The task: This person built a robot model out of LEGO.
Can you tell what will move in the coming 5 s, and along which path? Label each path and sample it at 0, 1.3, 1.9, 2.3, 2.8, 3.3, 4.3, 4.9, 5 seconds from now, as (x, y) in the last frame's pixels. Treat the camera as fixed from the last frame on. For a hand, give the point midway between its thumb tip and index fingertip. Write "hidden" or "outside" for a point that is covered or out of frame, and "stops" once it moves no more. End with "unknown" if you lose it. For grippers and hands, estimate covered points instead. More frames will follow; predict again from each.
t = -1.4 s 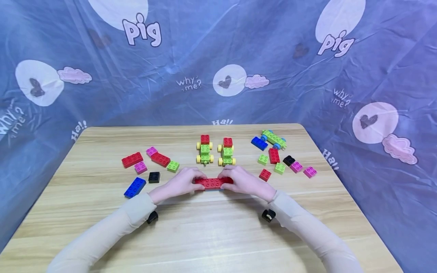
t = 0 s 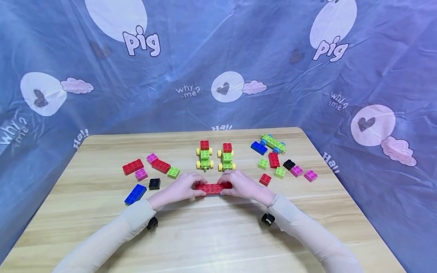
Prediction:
red brick on light blue brick: (207, 189) (206, 190) (206, 189) (205, 190) (205, 190) (209, 179) (211, 147) (209, 143) (208, 143)
long red brick: (224, 187) (223, 187) (223, 187) (222, 188) (222, 187) (227, 176) (229, 145) (225, 141) (224, 140)
left hand: (211, 189) (206, 144) (204, 147) (204, 149) stops
right hand: (222, 191) (222, 189) (223, 190) (222, 190) (223, 190) (226, 179) (228, 147) (225, 142) (224, 142)

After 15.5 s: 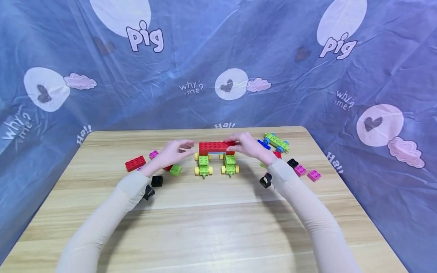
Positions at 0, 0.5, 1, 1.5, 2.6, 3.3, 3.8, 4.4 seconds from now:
black square brick: (157, 181) (157, 181) (157, 181) (159, 180) (180, 151) (190, 143) (195, 142) (197, 143)
left hand: (197, 148) (178, 164) (164, 180) (164, 181) (184, 150) (193, 143) (199, 143) (201, 144)

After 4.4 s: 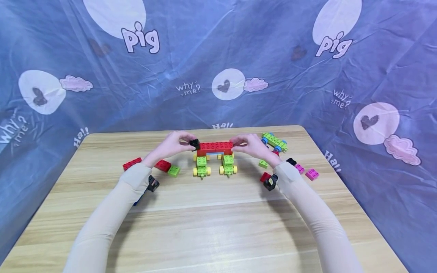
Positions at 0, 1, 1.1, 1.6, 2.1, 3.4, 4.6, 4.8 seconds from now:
right hand: (235, 145) (235, 146) (235, 146) (235, 146) (235, 146) (235, 146) (292, 151) (294, 156)

